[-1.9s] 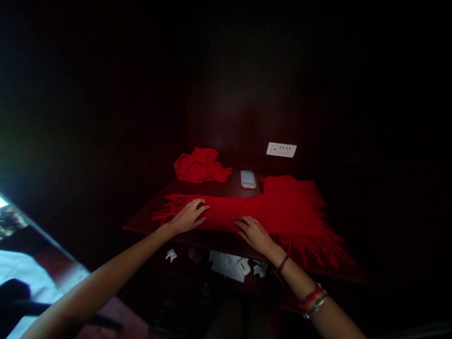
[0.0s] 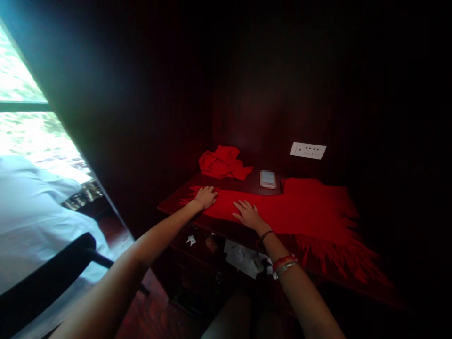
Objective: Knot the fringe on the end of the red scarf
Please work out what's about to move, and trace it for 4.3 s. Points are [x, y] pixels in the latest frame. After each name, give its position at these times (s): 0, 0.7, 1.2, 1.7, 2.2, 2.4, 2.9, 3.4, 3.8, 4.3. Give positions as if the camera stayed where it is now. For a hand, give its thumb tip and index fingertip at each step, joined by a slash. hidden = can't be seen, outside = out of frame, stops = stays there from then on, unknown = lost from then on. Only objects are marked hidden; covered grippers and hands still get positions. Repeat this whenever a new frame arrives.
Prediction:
left hand: [215, 198]/[216, 196] [212, 206]/[211, 198] [240, 209]/[243, 200] [252, 213]/[251, 203] [254, 214]/[254, 202] [251, 224]/[263, 218] [249, 215]/[251, 216] [238, 212]/[244, 213] [241, 216]/[245, 214] [231, 214]/[240, 213]
right hand: [234, 212]/[233, 203] [233, 214]/[235, 203] [264, 205]/[267, 195] [297, 214]/[302, 205] [302, 208]/[308, 200] [284, 207]/[286, 197] [275, 232]/[271, 217] [285, 227]/[285, 227] [286, 226]/[285, 220] [287, 227]/[284, 225]

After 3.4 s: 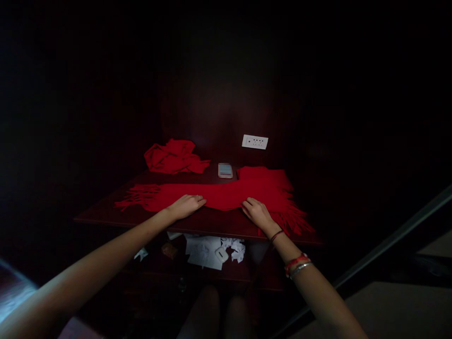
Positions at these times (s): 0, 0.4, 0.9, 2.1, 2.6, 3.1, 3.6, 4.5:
right hand: [243, 207]/[243, 207] [244, 206]/[242, 201] [245, 207]/[242, 206] [245, 194]/[242, 191] unknown

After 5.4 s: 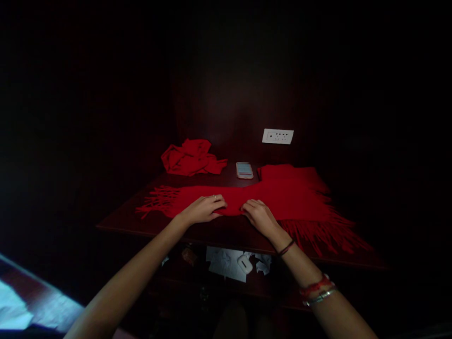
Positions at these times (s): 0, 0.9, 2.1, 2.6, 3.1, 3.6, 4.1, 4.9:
left hand: [222, 212]/[225, 209] [225, 213]/[223, 212] [213, 223]/[223, 211] [226, 207]/[234, 200] [214, 222]/[221, 219] [208, 221]/[215, 221] [200, 219]/[208, 218] unknown
right hand: [243, 212]/[242, 212] [239, 213]/[242, 215] [246, 220]/[242, 223] [247, 223]/[238, 223] [244, 221]/[242, 223] [239, 224]/[239, 225] stops

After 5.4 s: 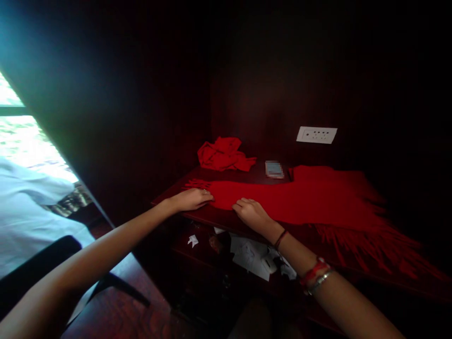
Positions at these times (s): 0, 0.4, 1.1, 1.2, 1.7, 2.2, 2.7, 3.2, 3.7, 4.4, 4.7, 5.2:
left hand: [209, 202]/[214, 203] [211, 203]/[213, 200] [204, 203]/[208, 201] [207, 201]/[210, 200] [206, 205]/[207, 205] [209, 199]/[219, 196] [209, 195]/[217, 190] [208, 187]/[211, 180] [198, 204]/[206, 203] [202, 204]/[203, 205] [199, 204]/[202, 205] [204, 205]/[218, 206]
right hand: [237, 211]/[236, 211] [227, 205]/[228, 206] [228, 207]/[227, 207] [228, 206]/[227, 207] [229, 208]/[229, 209] [229, 212]/[226, 212] [230, 214]/[225, 213] [230, 213]/[225, 212] [228, 209]/[227, 210] [234, 210]/[232, 211] [245, 214]/[240, 213] [248, 223]/[247, 209]

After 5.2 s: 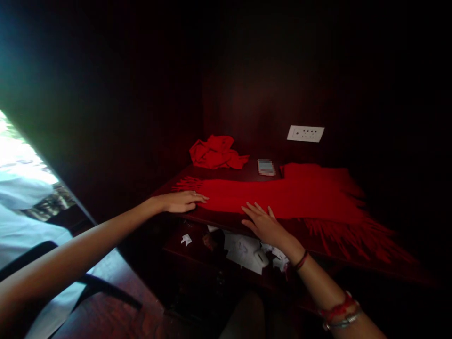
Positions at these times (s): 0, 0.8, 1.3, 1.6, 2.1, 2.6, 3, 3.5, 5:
left hand: [198, 204]/[211, 204] [227, 206]/[232, 195] [227, 206]/[232, 194] [229, 209]/[234, 197] [224, 203]/[235, 205] [227, 199]/[229, 202] [220, 201]/[221, 204] [268, 217]/[266, 205] [241, 206]/[243, 196]
right hand: [242, 220]/[240, 207] [250, 213]/[250, 200] [282, 210]/[283, 195] [252, 215]/[247, 207] [249, 216]/[249, 212] [253, 206]/[252, 206] [291, 215]/[286, 209] [294, 210]/[292, 208] [287, 217]/[280, 212]

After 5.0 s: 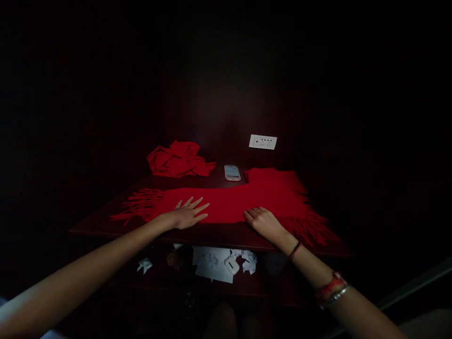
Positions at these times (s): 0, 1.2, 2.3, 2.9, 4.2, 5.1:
red fringed scarf: [221, 204] [220, 203] [218, 202] [257, 189] [267, 201] [267, 201]
left hand: [206, 215]/[209, 204] [217, 192]/[217, 189] [212, 187]/[214, 186] [259, 156]/[260, 154] [281, 193]/[287, 188] [260, 186]/[264, 181]
right hand: [250, 220]/[245, 215] [225, 220]/[225, 220] [212, 217]/[211, 217] [290, 181]/[279, 175] [284, 215]/[284, 201] [275, 204]/[281, 195]

